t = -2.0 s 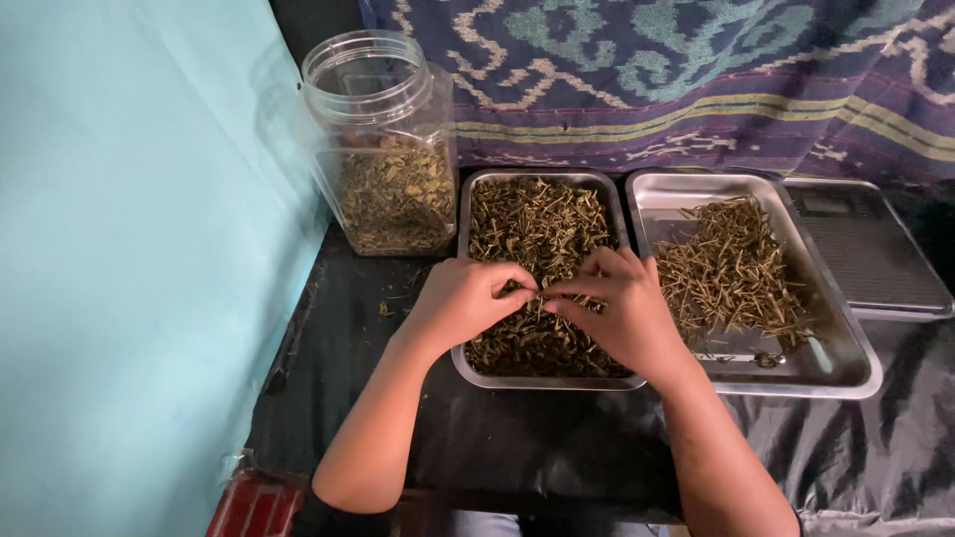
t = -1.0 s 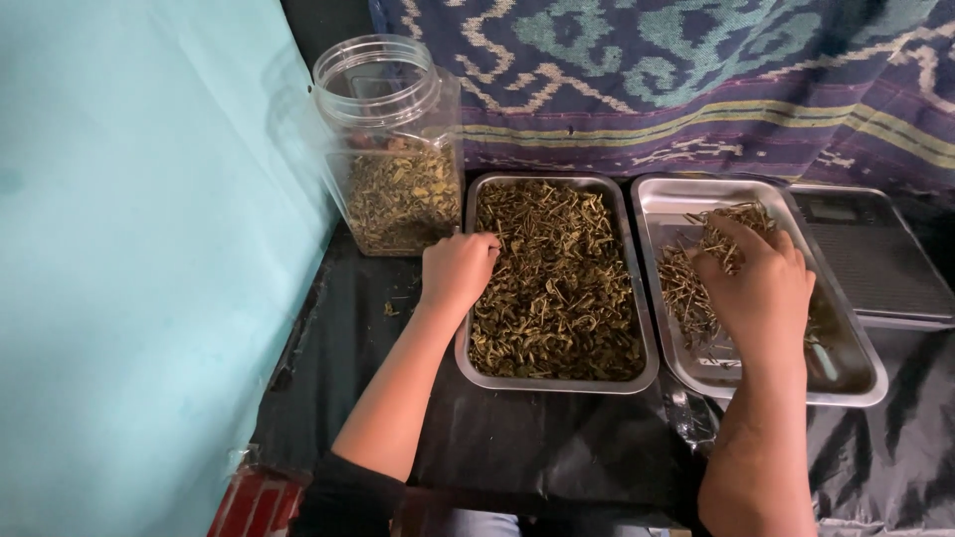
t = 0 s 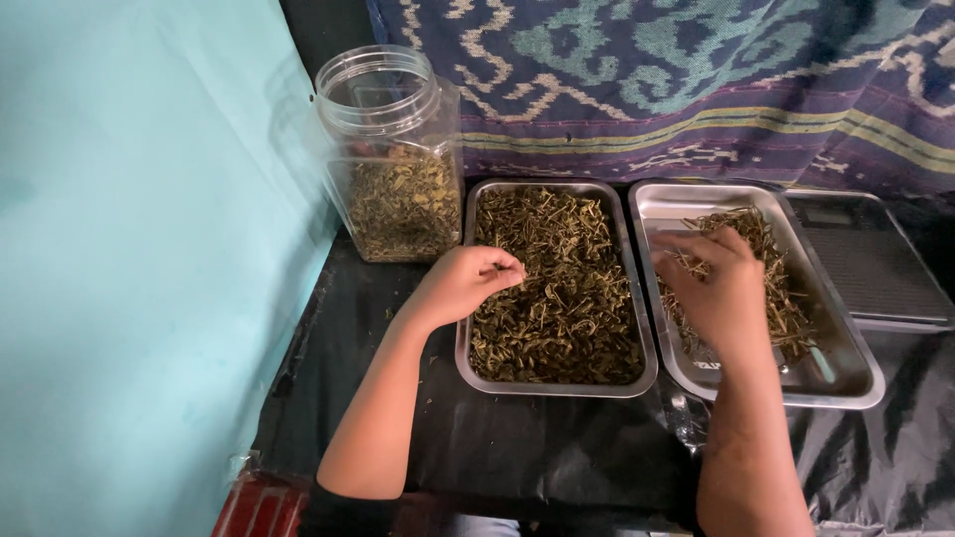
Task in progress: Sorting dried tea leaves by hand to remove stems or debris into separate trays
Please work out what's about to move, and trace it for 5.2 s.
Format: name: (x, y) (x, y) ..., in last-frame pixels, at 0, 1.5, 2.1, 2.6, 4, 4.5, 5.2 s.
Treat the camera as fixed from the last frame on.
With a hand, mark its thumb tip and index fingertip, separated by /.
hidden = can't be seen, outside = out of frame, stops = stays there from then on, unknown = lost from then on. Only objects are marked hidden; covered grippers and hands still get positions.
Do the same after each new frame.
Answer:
thin dried tea stem: (527, 277) (557, 300) hidden hidden hidden hidden hidden
thin dried tea stem: hidden hidden (496, 246) (533, 248) hidden hidden hidden
thin dried tea stem: hidden hidden hidden hidden (513, 310) (516, 311) (598, 265)
left hand: (521, 273)/(524, 273) (556, 296)/(554, 296) (493, 247)/(491, 246) (521, 253)/(520, 252) (504, 301)/(503, 307) (504, 304)/(501, 313) (542, 281)/(541, 230)
right hand: (656, 258)/(657, 239) (572, 290)/(564, 273) (759, 245)/(776, 228) (667, 253)/(670, 226) (647, 259)/(646, 249) (638, 270)/(637, 252) (605, 272)/(602, 259)

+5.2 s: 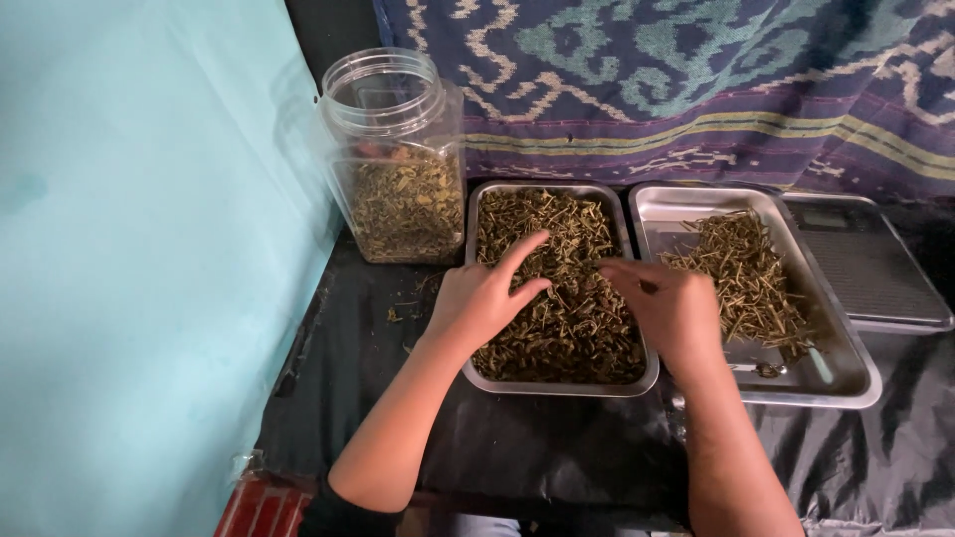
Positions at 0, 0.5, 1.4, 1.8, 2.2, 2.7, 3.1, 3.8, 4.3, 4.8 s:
thin dried tea stem: hidden hidden hidden (554, 277) (566, 304) (724, 259) hidden hidden hidden hidden
thin dried tea stem: hidden hidden hidden hidden hidden hidden hidden (518, 277) (550, 288) (679, 265)
left hand: (545, 283)/(543, 232) (499, 245)/(485, 197) (503, 249)/(507, 248) (553, 263)/(549, 270) (576, 303)/(567, 305) (487, 274)/(491, 280) (478, 276)/(486, 275) (510, 279)/(508, 277) (542, 278)/(542, 282) (524, 286)/(525, 279)
right hand: (608, 274)/(604, 261) (695, 261)/(698, 236) (681, 262)/(676, 247) (632, 272)/(622, 263) (575, 298)/(564, 293) (732, 259)/(726, 256) (721, 250)/(748, 207) (678, 258)/(688, 224) (566, 303)/(563, 291) (692, 273)/(687, 271)

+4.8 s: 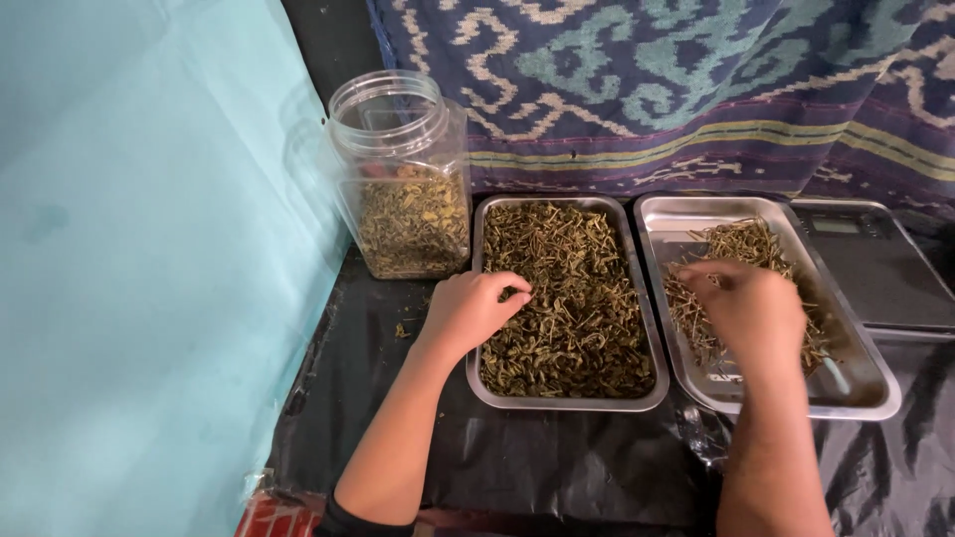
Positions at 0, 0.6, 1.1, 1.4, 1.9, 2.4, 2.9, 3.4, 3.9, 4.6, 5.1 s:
thin dried tea stem: hidden hidden (525, 282) (561, 303) (722, 270) hidden hidden hidden hidden hidden hidden
thin dried tea stem: hidden hidden hidden hidden hidden (507, 286) (567, 303) hidden hidden hidden hidden
left hand: (526, 298)/(527, 291) (481, 268)/(488, 264) (515, 278)/(518, 275) (557, 297)/(557, 296) (490, 285)/(490, 279) (500, 279)/(500, 287) (550, 306)/(546, 303) (487, 299)/(489, 302) (535, 298)/(533, 293) (494, 291)/(500, 295) (496, 298)/(499, 301)
right hand: (693, 280)/(689, 278) (704, 272)/(718, 230) (647, 284)/(647, 257) (577, 310)/(569, 299) (736, 272)/(731, 265) (681, 272)/(684, 244) (586, 305)/(581, 300) (704, 269)/(709, 248) (599, 304)/(603, 274) (715, 262)/(719, 240) (689, 266)/(695, 241)

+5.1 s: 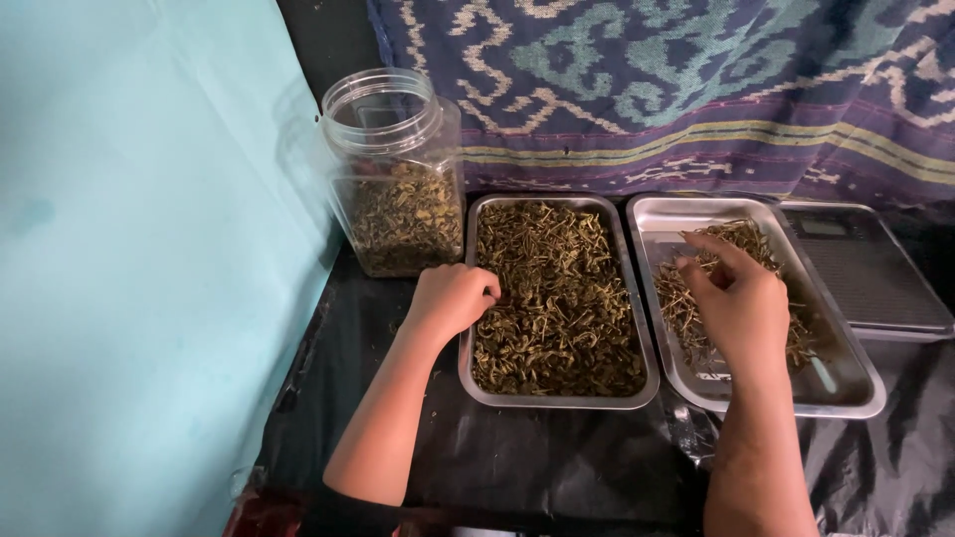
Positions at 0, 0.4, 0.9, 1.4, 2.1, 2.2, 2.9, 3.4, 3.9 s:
dried tea sprig: hidden (527, 300) (560, 306) (564, 303) (561, 307) (566, 303) (653, 271) hidden hidden
thin dried tea stem: hidden hidden hidden hidden hidden hidden hidden (570, 341) (600, 303)
left hand: (491, 297)/(494, 300) (518, 302)/(518, 300) (545, 307)/(546, 312) (550, 303)/(550, 304) (549, 305)/(549, 310) (548, 304)/(550, 312) (525, 293)/(528, 289) (504, 279)/(509, 279) (484, 275)/(488, 275)
right hand: (683, 266)/(688, 241) (640, 283)/(644, 262) (578, 303)/(571, 299) (586, 292)/(587, 297) (573, 312)/(570, 305) (581, 303)/(573, 297) (654, 275)/(656, 267) (576, 338)/(580, 341) (604, 298)/(602, 295)

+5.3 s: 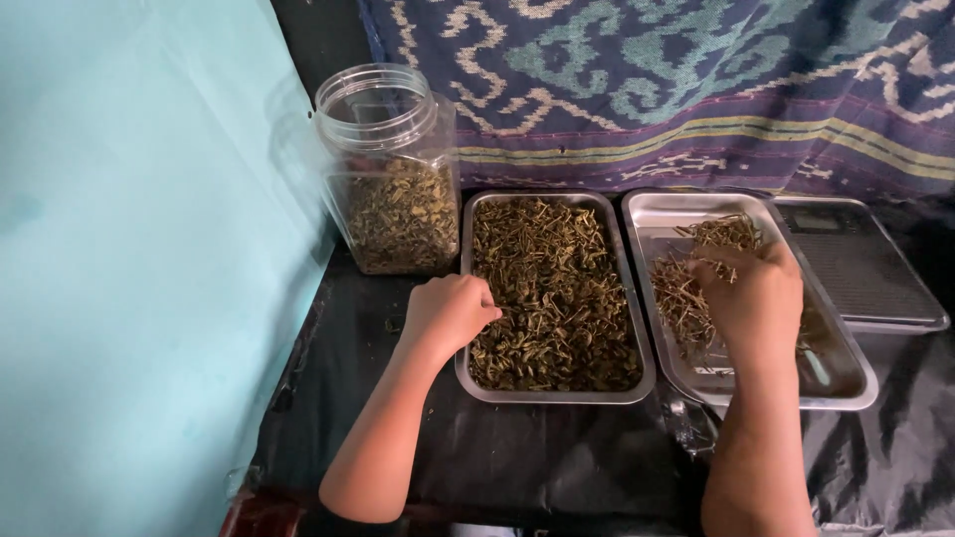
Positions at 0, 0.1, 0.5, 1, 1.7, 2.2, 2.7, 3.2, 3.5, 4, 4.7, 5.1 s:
thin dried tea stem: (500, 313) (503, 316) (525, 296) (549, 313) hidden hidden hidden hidden hidden hidden hidden hidden
thin dried tea stem: hidden hidden hidden hidden (508, 305) (544, 298) (606, 274) hidden hidden hidden hidden hidden
dried tea sprig: hidden hidden hidden hidden hidden hidden hidden hidden (508, 312) (521, 298) (533, 299) (540, 299)
left hand: (490, 305)/(474, 325) (494, 310)/(477, 328) (524, 295)/(517, 312) (554, 315)/(548, 314) (504, 303)/(505, 305) (538, 294)/(540, 299) (534, 278)/(535, 282) (504, 321)/(513, 315) (503, 314)/(503, 316) (519, 293)/(518, 298) (529, 294)/(533, 297) (537, 297)/(542, 298)
right hand: (699, 269)/(700, 252) (698, 265)/(713, 240) (620, 289)/(620, 267) (556, 317)/(558, 312) (700, 266)/(729, 224) (572, 300)/(568, 280) (607, 278)/(612, 268) (624, 298)/(617, 286) (560, 337)/(542, 324) (553, 331)/(559, 322) (565, 306)/(565, 304) (633, 281)/(636, 273)

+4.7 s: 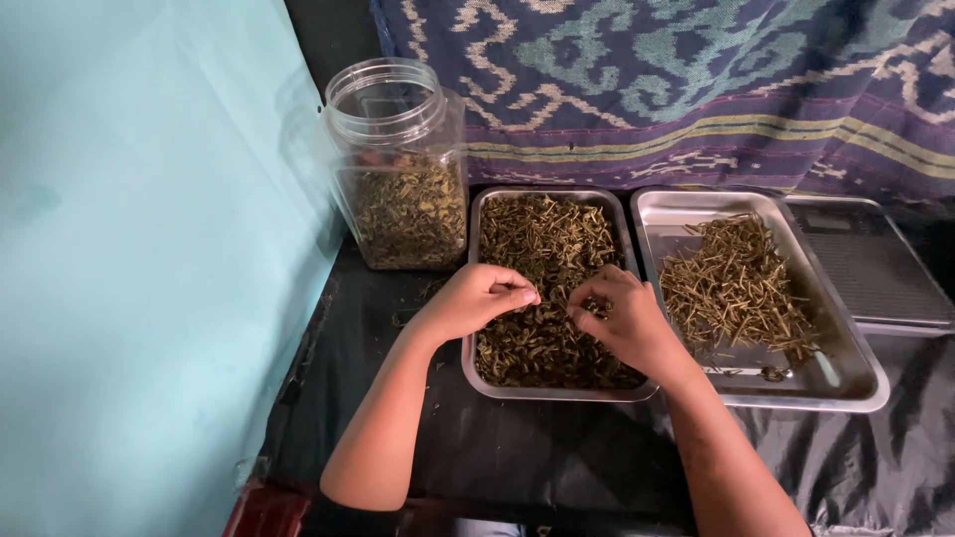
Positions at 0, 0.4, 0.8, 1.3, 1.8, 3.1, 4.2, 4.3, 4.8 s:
left hand: (536, 291)/(540, 294) (544, 294)/(548, 296) (548, 307)/(555, 308) (547, 304)/(556, 294) (555, 302)/(568, 299) (519, 290)/(522, 293) (521, 296)/(524, 298) (521, 296)/(525, 298) (558, 315)/(561, 293)
right hand: (571, 305)/(571, 303) (641, 280)/(643, 272) (609, 292)/(614, 257) (624, 279)/(633, 262) (655, 273)/(670, 240) (584, 315)/(591, 308) (585, 290)/(586, 303) (584, 293)/(587, 304) (568, 318)/(579, 311)

